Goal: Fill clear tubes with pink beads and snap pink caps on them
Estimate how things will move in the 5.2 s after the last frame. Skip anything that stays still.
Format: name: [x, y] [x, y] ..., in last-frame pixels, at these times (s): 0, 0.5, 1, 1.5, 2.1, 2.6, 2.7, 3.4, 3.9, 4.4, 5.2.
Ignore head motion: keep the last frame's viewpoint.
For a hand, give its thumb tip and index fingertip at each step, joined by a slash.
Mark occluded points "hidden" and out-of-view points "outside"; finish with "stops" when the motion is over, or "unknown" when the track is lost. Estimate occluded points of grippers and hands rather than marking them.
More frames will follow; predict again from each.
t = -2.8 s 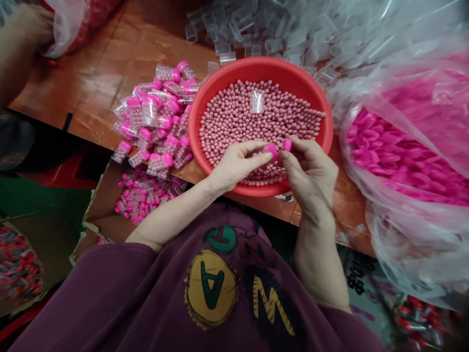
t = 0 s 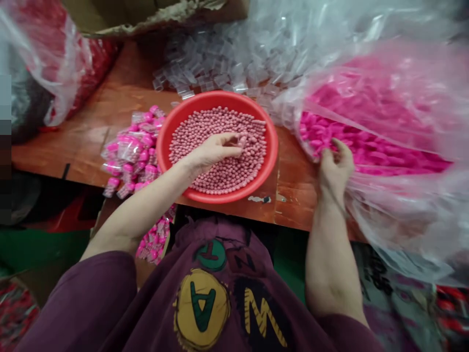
clear plastic tube: [245, 143] [211, 158] [205, 158] [210, 158] [210, 159] [208, 160] [208, 161] [209, 159] [206, 161] [201, 162] [210, 162]
pink flip cap: [329, 147] [261, 153] [237, 150] [226, 135] [223, 142] [212, 145] [213, 147] [215, 143] [212, 146] [213, 150] [222, 153]
left hand: [244, 152]/[242, 147] [219, 159]/[223, 147] [212, 169]/[220, 146] [218, 151]/[221, 152] [219, 153]/[221, 154] [219, 153]/[221, 154] [220, 152]/[221, 155] [219, 151]/[220, 155] [218, 151]/[219, 156] [222, 152]/[220, 156] [226, 158]/[221, 152]
right hand: [320, 147]/[317, 135] [268, 158]/[274, 144] [236, 152]/[234, 149] [222, 145]/[227, 139] [222, 147]/[224, 144] [217, 150]/[216, 150] [218, 152]/[216, 151] [219, 147]/[219, 149] [218, 150]/[215, 151] [220, 152]/[215, 149] [219, 171]/[218, 145]

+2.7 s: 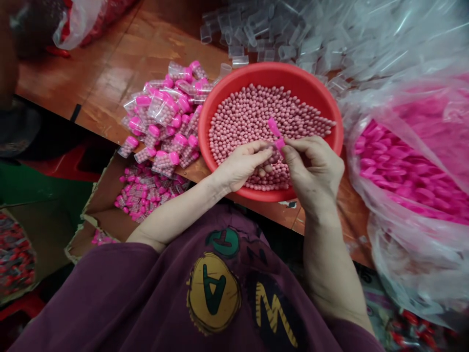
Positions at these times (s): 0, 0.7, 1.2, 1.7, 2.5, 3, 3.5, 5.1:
clear plastic tube: [271, 154] [274, 153] [270, 154] [270, 155] [270, 155] [274, 160] [262, 134] hidden
pink flip cap: [277, 138] [284, 135] [275, 137] [276, 142] [279, 148] [279, 150] [266, 125] hidden
left hand: [278, 146]/[279, 149] [278, 145]/[278, 150] [278, 144]/[278, 151] [291, 149]/[282, 152] [286, 156]/[280, 146] [287, 151]/[283, 161] [264, 123]/[275, 115] [296, 104]/[307, 63]
right hand: [282, 146]/[278, 144] [289, 142]/[283, 143] [283, 144]/[275, 143] [286, 148]/[276, 141] [263, 166]/[278, 136] [260, 164]/[275, 144] [261, 160]/[290, 122] [312, 110]/[323, 95]

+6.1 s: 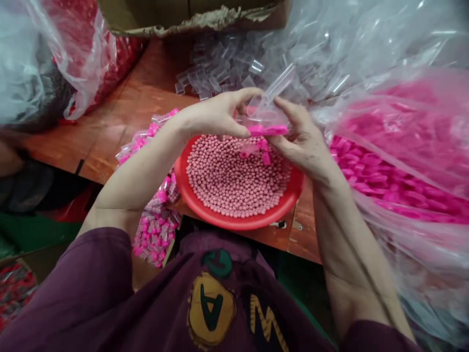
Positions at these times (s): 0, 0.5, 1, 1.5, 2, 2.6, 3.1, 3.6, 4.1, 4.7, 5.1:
handful of clear tubes and pink caps: [265, 115] [222, 166] [213, 155] [202, 159] stops
clear plastic tube: hidden hidden hidden hidden hidden hidden [249, 178] [244, 182] [243, 183] [244, 186] [236, 189]
pink flip cap: hidden hidden [255, 167] [250, 169] [252, 168] [256, 161] [281, 151] [249, 168] [245, 173] [244, 177] [236, 176]
left hand: [246, 119]/[250, 96] [214, 154]/[218, 152] [219, 164]/[223, 165] [233, 171]/[242, 167] [232, 176]/[239, 177] [249, 186]/[254, 185] [254, 178]/[263, 175] [243, 180]/[251, 178] [248, 178]/[248, 181] [251, 180]/[252, 181] [251, 183]/[245, 178]
right hand: [262, 135]/[268, 102] [244, 175]/[243, 167] [257, 175]/[258, 167] [248, 178]/[249, 167] [259, 168]/[256, 167] [258, 164]/[253, 162] [278, 159]/[276, 150] [257, 176]/[253, 172] [253, 177]/[248, 175] [248, 185]/[249, 183] [247, 192]/[239, 181]

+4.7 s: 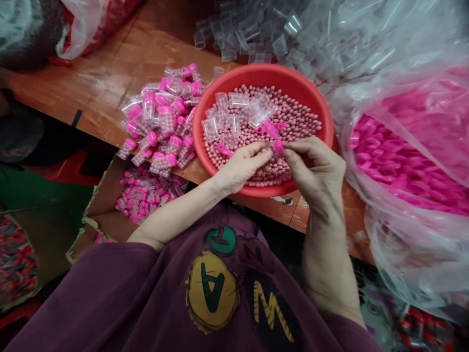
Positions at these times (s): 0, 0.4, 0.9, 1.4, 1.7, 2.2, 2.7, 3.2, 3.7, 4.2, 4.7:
clear plastic tube: [269, 154] [262, 155] [270, 167] [270, 159] [271, 162] [257, 151] hidden hidden hidden hidden hidden
pink flip cap: [276, 142] [266, 140] [282, 157] [276, 148] [277, 150] [265, 144] hidden hidden hidden hidden hidden
pink flip cap: [276, 127] [276, 127] [276, 127] [276, 127] [276, 127] [276, 127] [276, 127] [276, 127] [276, 127] [252, 149] [300, 130]
clear plastic tube: hidden hidden hidden hidden hidden hidden hidden [269, 123] [260, 118] [249, 124] hidden
left hand: [280, 147]/[279, 149] [283, 148]/[273, 145] [290, 157]/[278, 159] [296, 161]/[284, 155] [301, 165]/[286, 161] [269, 150]/[262, 142] unknown
right hand: [280, 149]/[278, 149] [277, 158]/[267, 147] [290, 128]/[279, 127] [256, 171]/[279, 134] [256, 171]/[276, 140] [259, 169]/[271, 137] [270, 147]/[266, 145] [269, 124]/[270, 126] [261, 116]/[265, 106] [253, 147]/[250, 144] [291, 128]/[294, 120]

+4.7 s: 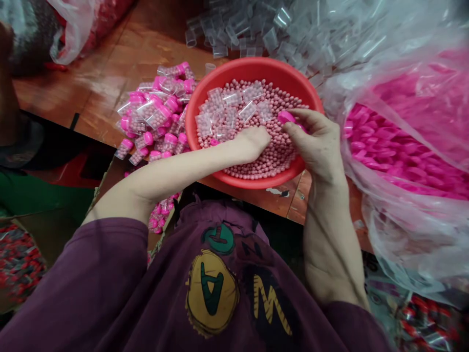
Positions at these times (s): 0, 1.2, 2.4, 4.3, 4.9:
pink flip cap: [289, 119] [274, 131] [270, 138] hidden hidden
clear plastic tube: hidden hidden hidden [263, 112] [272, 145]
left hand: [253, 142]/[261, 143] [261, 140]/[272, 134] [268, 141]/[275, 139] [207, 102]/[208, 99] [260, 144]/[270, 142]
right hand: [282, 119]/[286, 111] [280, 139]/[270, 131] [276, 142]/[269, 140] [263, 120]/[260, 108] [277, 128]/[268, 135]

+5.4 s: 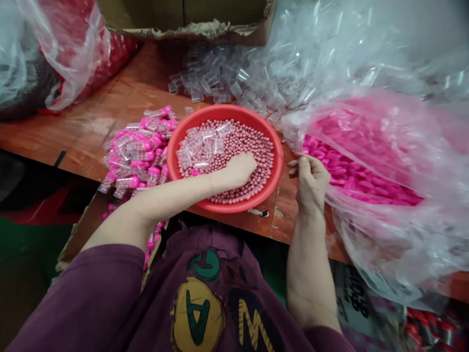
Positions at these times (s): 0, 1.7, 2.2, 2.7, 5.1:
clear plastic tube: hidden [237, 158] [227, 154] [223, 153] [213, 160]
left hand: [244, 163]/[251, 170] [243, 160]/[239, 159] [234, 159]/[231, 152] [219, 135]/[230, 148] [217, 162]/[214, 152]

